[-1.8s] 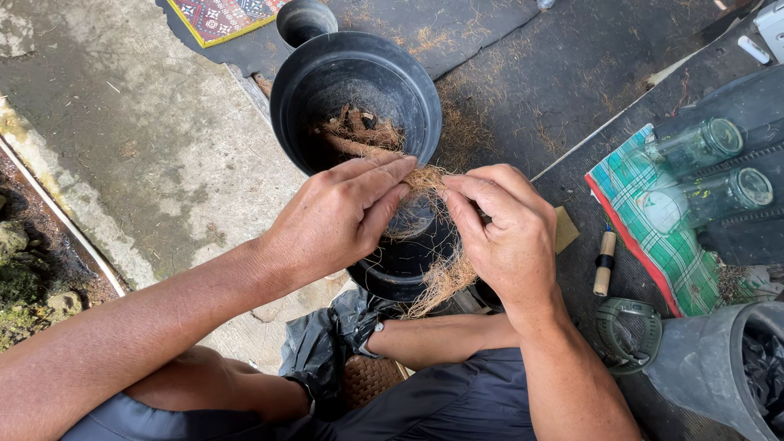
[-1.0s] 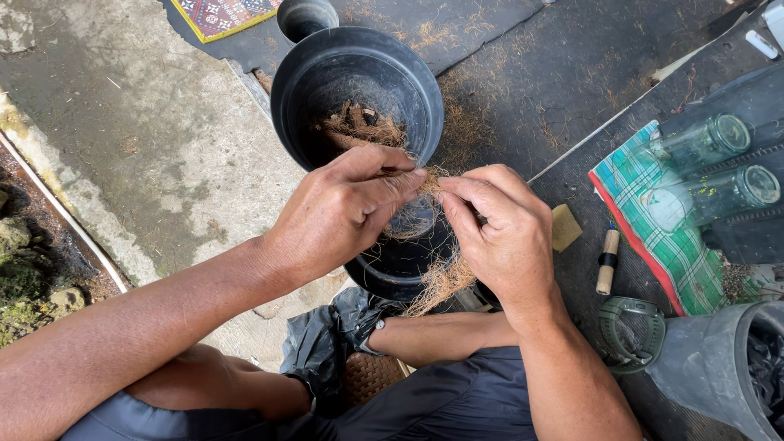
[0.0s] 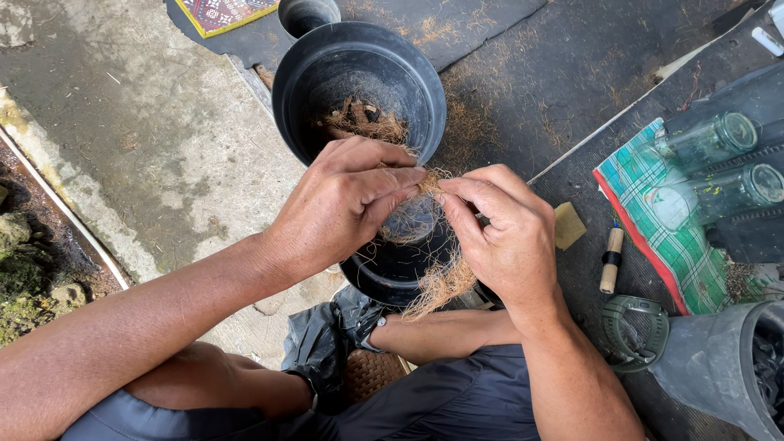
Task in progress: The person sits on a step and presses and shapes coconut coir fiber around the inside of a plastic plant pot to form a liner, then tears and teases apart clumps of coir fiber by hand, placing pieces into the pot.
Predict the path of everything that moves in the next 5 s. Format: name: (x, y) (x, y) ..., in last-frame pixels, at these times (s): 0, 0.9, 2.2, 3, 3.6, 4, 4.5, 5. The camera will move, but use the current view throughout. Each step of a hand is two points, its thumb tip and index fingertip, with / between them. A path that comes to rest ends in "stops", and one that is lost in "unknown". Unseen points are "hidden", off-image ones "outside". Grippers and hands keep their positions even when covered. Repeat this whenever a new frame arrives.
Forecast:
left hand: (409, 200)/(422, 178) (400, 200)/(404, 181) (407, 189)/(413, 148) (398, 181)/(407, 161) (393, 171)/(410, 148) (409, 196)/(422, 174) (411, 201)/(419, 181) (398, 198)/(410, 182)
right hand: (443, 196)/(444, 182) (415, 214)/(412, 200) (444, 185)/(451, 175) (447, 185)/(453, 177) (441, 190)/(447, 181) (439, 193)/(445, 185) stops

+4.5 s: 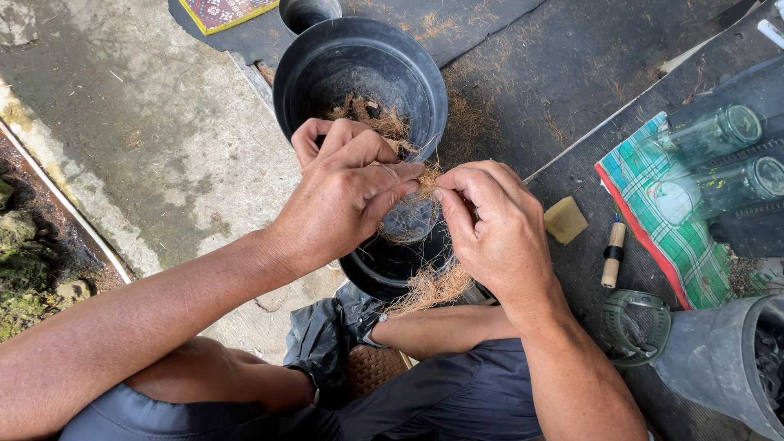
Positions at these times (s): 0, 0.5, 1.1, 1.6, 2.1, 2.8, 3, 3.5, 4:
small black plastic pot: (398, 246) (395, 252) (393, 258) (389, 249) (393, 239) (388, 241) (384, 245) (383, 251) (382, 257)
curved coir fiber liner: (442, 281) (442, 285) (442, 290) (431, 283) (434, 275) (431, 279) (428, 283) (429, 283) (428, 290)
left hand: (412, 196)/(420, 176) (400, 193)/(411, 177) (400, 198)/(406, 183) (407, 185)/(406, 155) (400, 174)/(408, 150) (398, 173)/(403, 156) (391, 178)/(397, 165) (382, 199)/(410, 179) (395, 201)/(415, 183)
right hand: (441, 190)/(445, 182) (438, 193)/(442, 184) (424, 201)/(423, 181) (436, 188)/(443, 176) (444, 180)/(454, 173) (440, 185)/(446, 178) (436, 191)/(440, 184) (428, 196)/(426, 172) (423, 207)/(429, 192)

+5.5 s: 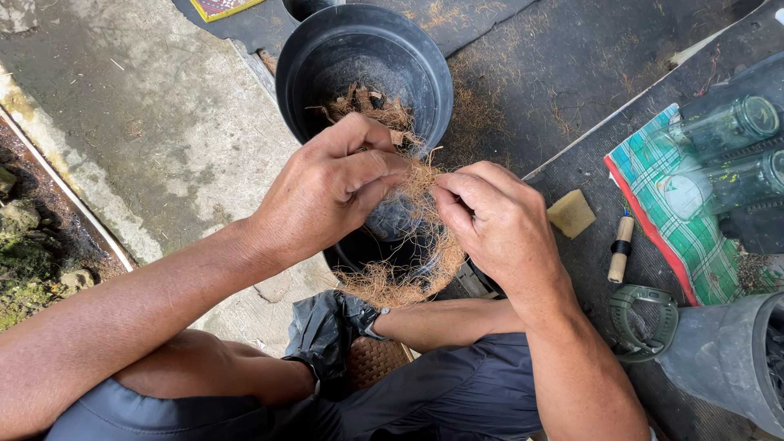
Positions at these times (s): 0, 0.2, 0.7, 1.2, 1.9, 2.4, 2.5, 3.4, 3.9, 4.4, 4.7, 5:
left hand: (397, 188)/(405, 171) (398, 186)/(406, 174) (411, 193)/(428, 148) (389, 193)/(413, 174) (388, 200)/(408, 173) (389, 201)/(413, 177) (391, 200)/(414, 174) (408, 201)/(420, 161) (408, 193)/(412, 167) (380, 196)/(403, 171) (384, 200)/(410, 174) (389, 204)/(411, 182)
right hand: (434, 194)/(441, 180) (432, 194)/(439, 180) (431, 195)/(436, 183) (430, 200)/(433, 186) (425, 203)/(430, 185) (418, 200)/(424, 176) (419, 200)/(424, 176) (434, 197)/(434, 182) (432, 197)/(432, 177) (414, 218)/(433, 168) (438, 188)/(440, 167) (422, 199)/(428, 184)

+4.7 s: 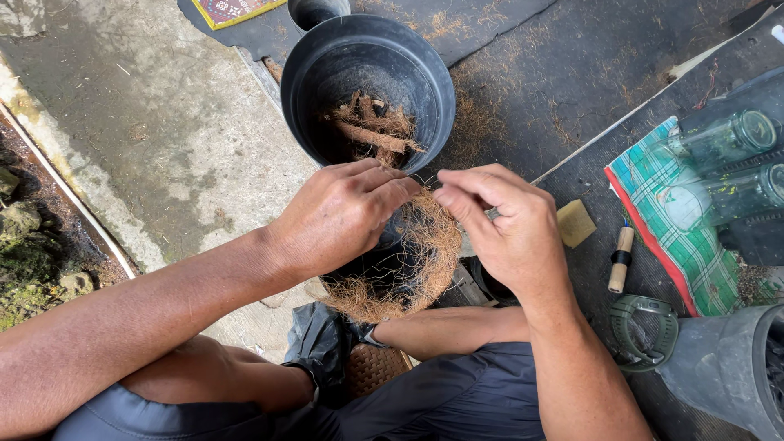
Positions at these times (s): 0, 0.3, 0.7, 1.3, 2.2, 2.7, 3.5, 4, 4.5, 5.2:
small black plastic pot: (383, 255) (386, 257) (384, 257) (387, 263) (397, 247) (392, 256) (439, 162) (437, 159) (422, 170) (397, 158)
curved coir fiber liner: (426, 287) (425, 291) (424, 290) (418, 293) (421, 287) (418, 300) (441, 225) (441, 223) (426, 232) (405, 212)
left hand: (386, 207)/(413, 182) (391, 211)/(414, 190) (394, 211)/(414, 191) (396, 215)/(419, 192) (407, 210)/(423, 186) (401, 209)/(416, 189) (367, 137)/(341, 129) (378, 160)/(357, 136) (353, 170)/(343, 165) (340, 136)/(328, 120)
right hand: (440, 196)/(442, 175) (425, 207)/(430, 192) (430, 199)/(428, 192) (428, 211)/(431, 199) (438, 206)/(445, 193) (434, 210)/(439, 198) (513, 159)/(520, 151) (509, 163)/(514, 158) (491, 167)/(497, 165) (457, 154)/(455, 151)

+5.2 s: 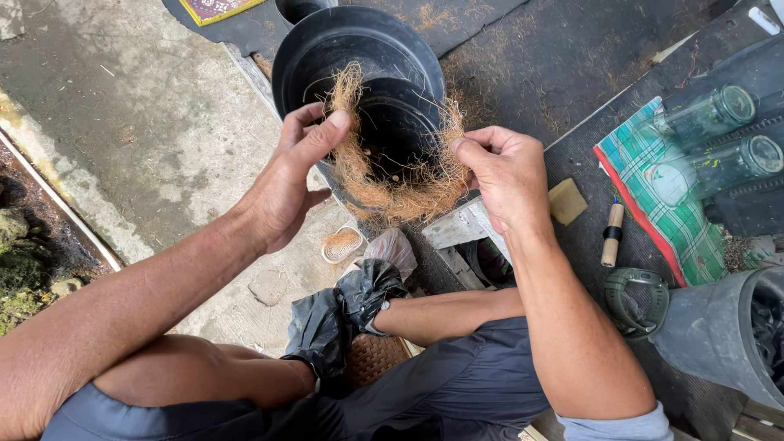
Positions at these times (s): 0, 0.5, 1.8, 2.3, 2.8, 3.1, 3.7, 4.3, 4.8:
small black plastic pot: (392, 145) (375, 150) (323, 111) (340, 137) (334, 122) (332, 125) (325, 122) (331, 129) (329, 133)
curved coir fiber liner: (402, 198) (388, 204) (348, 169) (368, 191) (357, 178) (352, 180) (347, 178) (348, 182) (345, 186)
left hand: (336, 122)/(322, 111) (336, 141)/(328, 124) (271, 127)/(255, 99) (297, 140)/(286, 111) (287, 126)/(277, 106) (285, 125)/(279, 105) (277, 122)/(273, 105) (287, 129)/(276, 106) (280, 134)/(270, 111)
right hand: (450, 140)/(449, 137) (432, 140)/(431, 141) (345, 216)/(341, 218) (350, 207)/(352, 211) (369, 202)/(364, 205) (391, 180)/(407, 176) (345, 216)/(346, 200) (345, 219)/(348, 201) (380, 187)/(384, 175)

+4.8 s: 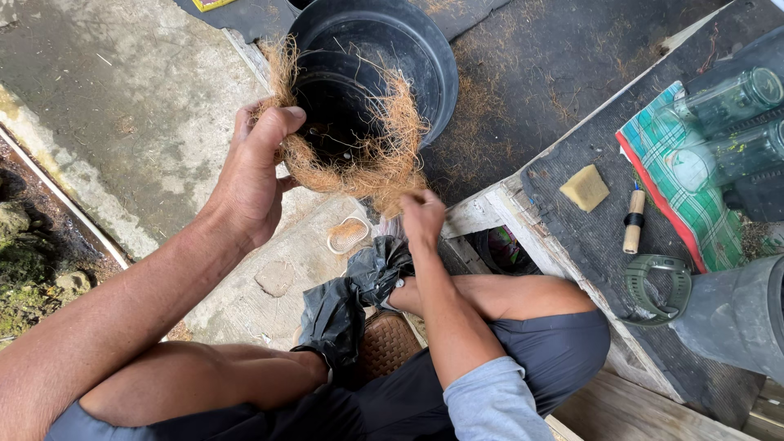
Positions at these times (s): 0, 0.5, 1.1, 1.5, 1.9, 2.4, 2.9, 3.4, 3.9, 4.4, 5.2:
small black plastic pot: (345, 120) (342, 126) (372, 202) (368, 238) (368, 243) (368, 253) (368, 244) (368, 237) (372, 230) (371, 227) (376, 217)
curved coir fiber liner: (361, 175) (360, 183) (376, 252) (366, 285) (364, 293) (364, 302) (364, 287) (365, 281) (369, 272) (369, 269) (372, 261)
small coir fiber clump: (396, 196) (436, 169) (453, 150) (380, 164) (387, 182) (387, 195) (388, 190) (397, 185) (401, 190) (385, 165) (389, 164)
left hand: (299, 121)/(283, 99) (298, 126)/(278, 100) (337, 185)/(331, 150) (354, 209)/(348, 171) (350, 219)/(350, 167) (352, 229)/(356, 170) (365, 219)/(350, 143) (367, 189)/(371, 175) (350, 187)/(392, 153) (346, 188)/(375, 160) (345, 171)/(362, 147)
right hand: (393, 176)/(396, 164) (437, 136)/(469, 115) (451, 153)/(465, 137) (380, 197)/(382, 169) (385, 201)/(384, 163) (379, 207)/(379, 180) (387, 193)/(389, 176) (382, 189)/(392, 163) (384, 195)/(395, 171) (387, 197)/(394, 184) (426, 174)/(427, 158)

